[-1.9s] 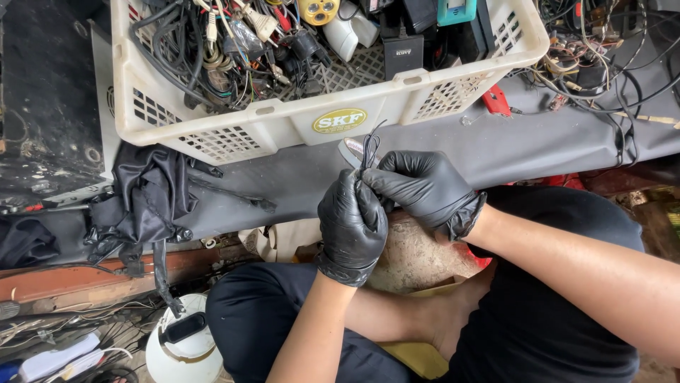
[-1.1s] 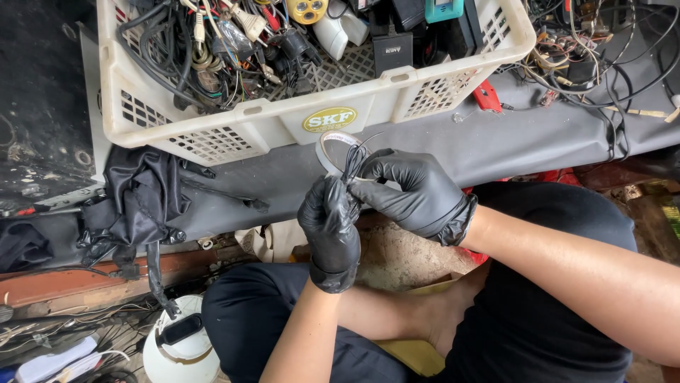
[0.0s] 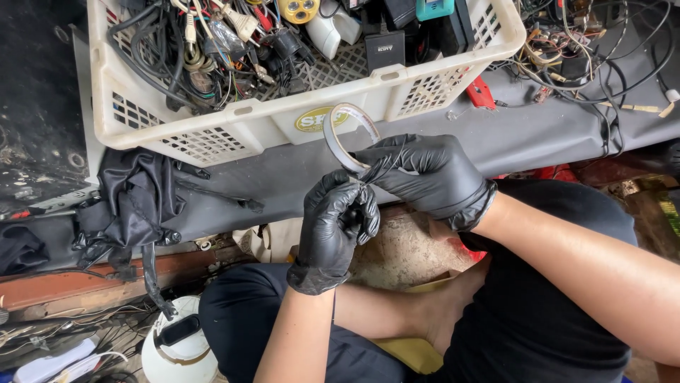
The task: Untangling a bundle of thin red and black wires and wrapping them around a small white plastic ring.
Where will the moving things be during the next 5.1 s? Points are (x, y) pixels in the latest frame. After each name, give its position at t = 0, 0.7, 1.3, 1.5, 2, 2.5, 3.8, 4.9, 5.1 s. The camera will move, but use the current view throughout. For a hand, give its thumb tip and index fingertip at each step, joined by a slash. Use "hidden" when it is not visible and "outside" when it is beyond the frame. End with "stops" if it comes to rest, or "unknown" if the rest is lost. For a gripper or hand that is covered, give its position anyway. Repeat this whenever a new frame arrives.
white tape ring: (352, 138) (367, 151) (376, 136) (380, 150) (379, 184) (369, 154) (383, 139) (363, 38) (346, 6)
small black wire bundle: (367, 176) (372, 174) (373, 171) (364, 162) (355, 156) (365, 162) (353, 169) (364, 130) (360, 120)
left hand: (353, 182)/(356, 189) (385, 201)/(388, 199) (368, 179)/(373, 198) (347, 174)/(356, 187) (339, 173)/(349, 182) (347, 185)/(360, 187) (358, 178)/(345, 162) (361, 141)/(357, 129) (359, 134)/(353, 124)
right hand: (362, 167)/(367, 160) (397, 185)/(381, 165) (381, 169)/(390, 159) (381, 186)/(396, 181) (380, 192)/(370, 166) (384, 185)/(386, 158) (401, 183)/(401, 149) (380, 102)/(360, 85) (365, 74)/(345, 60)

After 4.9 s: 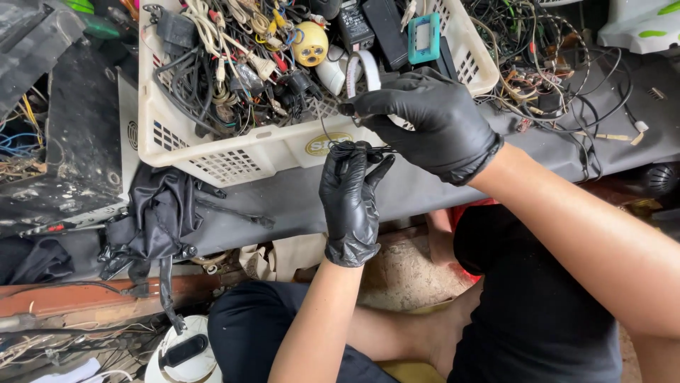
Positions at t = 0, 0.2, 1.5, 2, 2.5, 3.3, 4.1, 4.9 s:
white tape ring: (363, 77) (350, 53) (353, 74) stops
small black wire bundle: (363, 150) (360, 142) (347, 141) (355, 138) (347, 141) (343, 142) (347, 140) (358, 148)
red utility knife: hidden hidden (457, 132) (555, 31) (424, 135) (402, 138) (410, 137) (460, 93)
left hand: (361, 159)/(358, 149) (360, 153)/(354, 145) (350, 147)/(344, 139) (352, 150)/(349, 136) (354, 153)/(349, 142) (351, 153)/(346, 143) (351, 153)/(345, 142) (356, 159)/(352, 150)
right hand: (377, 125)/(361, 111) (365, 104)/(348, 93) (458, 124)/(473, 108) (593, 44)/(564, 40) (441, 153)/(435, 125) (434, 145)/(429, 128) (441, 143)/(438, 125) (465, 110)/(475, 80)

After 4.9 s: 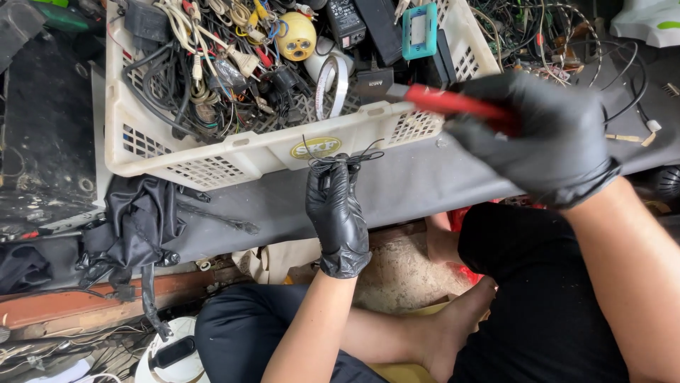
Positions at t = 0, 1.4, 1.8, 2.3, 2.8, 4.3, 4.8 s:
small black wire bundle: (344, 160) (354, 176) (354, 174) (340, 185) (341, 187) hidden hidden
left hand: (342, 172)/(338, 162) (372, 178)/(355, 171) (380, 186)/(361, 182) (347, 175)/(355, 195) (334, 182)/(354, 199) (333, 186)/(346, 183) (377, 211)/(369, 162)
right hand: (458, 124)/(469, 91) (381, 183)/(381, 195) (386, 179)/(385, 177) (368, 189)/(366, 194) (362, 178)/(369, 184) outside (535, 56)/(525, 44)

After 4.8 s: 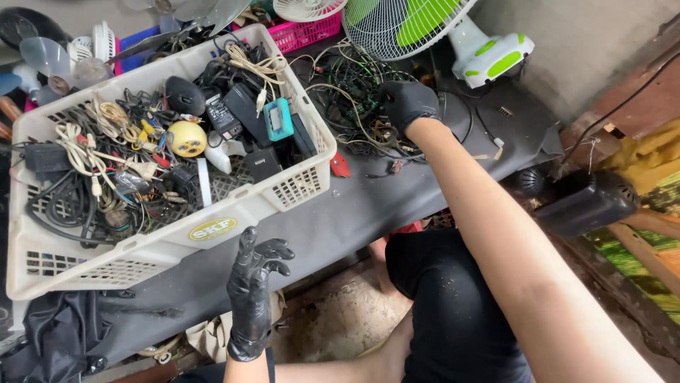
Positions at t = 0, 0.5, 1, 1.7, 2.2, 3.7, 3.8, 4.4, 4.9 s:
thin red wire: hidden hidden hidden hidden hidden hidden hidden (366, 40) (368, 127)
left hand: (264, 271)/(253, 229) (282, 271)/(292, 252) (284, 266)/(288, 240) (283, 263)/(285, 240) (283, 262)/(288, 244) (341, 261)/(331, 229) (362, 246)/(350, 213) (380, 116)/(354, 77) (352, 133)/(369, 126)
right hand: (391, 105)/(382, 98) (394, 53)/(384, 39) (367, 102)/(367, 98) (380, 59)/(375, 43) (395, 117)/(395, 112) (362, 62)/(360, 54) (361, 68)/(357, 63) (389, 63)/(387, 57) (405, 44)/(392, 33)

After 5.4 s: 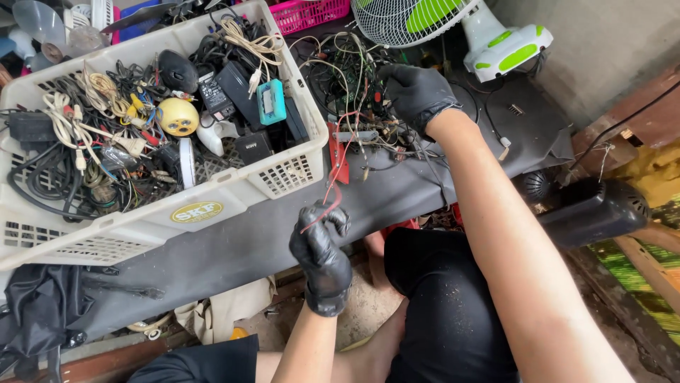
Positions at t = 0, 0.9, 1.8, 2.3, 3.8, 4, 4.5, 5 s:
thin red wire: (339, 170) (351, 134) (331, 142) (343, 192) (243, 191) (262, 153) (246, 222) (259, 251)
left hand: (311, 216)/(341, 221) (293, 229)/(297, 224) (238, 227)/(234, 242) (230, 253)/(234, 240) (239, 264)/(249, 251) (235, 264)/(246, 251) (237, 262)/(249, 247) (249, 249)/(243, 241)
right hand: (395, 85)/(382, 78) (401, 31)/(400, 29) (425, 41)/(416, 47) (442, 79)/(420, 33) (257, 184)/(241, 176) (244, 240)/(228, 234) (259, 224)/(259, 224) (241, 228)/(245, 239)

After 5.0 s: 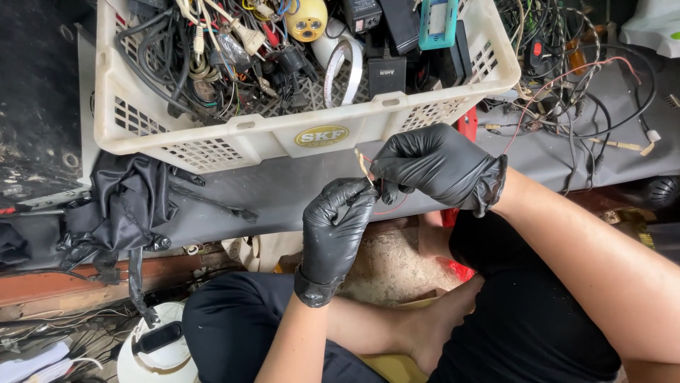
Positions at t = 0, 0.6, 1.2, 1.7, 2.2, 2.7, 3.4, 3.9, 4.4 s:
thin red wire: (395, 200) (409, 182) (367, 181) (356, 178) (339, 170) (338, 174) (344, 186) (333, 165) (334, 167)
left hand: (376, 194)/(372, 184) (378, 200)/(375, 192) (368, 200)/(362, 188) (365, 201)/(358, 187) (348, 191)/(337, 182) (342, 179)/(322, 164) (328, 179)/(310, 169) (321, 172)/(312, 162) (340, 183)/(325, 176)
right hand: (384, 169)/(387, 183) (387, 155)/(391, 162) (376, 184)/(379, 179) (362, 179)/(368, 177) (371, 200)/(356, 170) (365, 187)/(362, 182) (378, 196)/(372, 193) (380, 189)/(372, 184) (378, 193)/(367, 186)

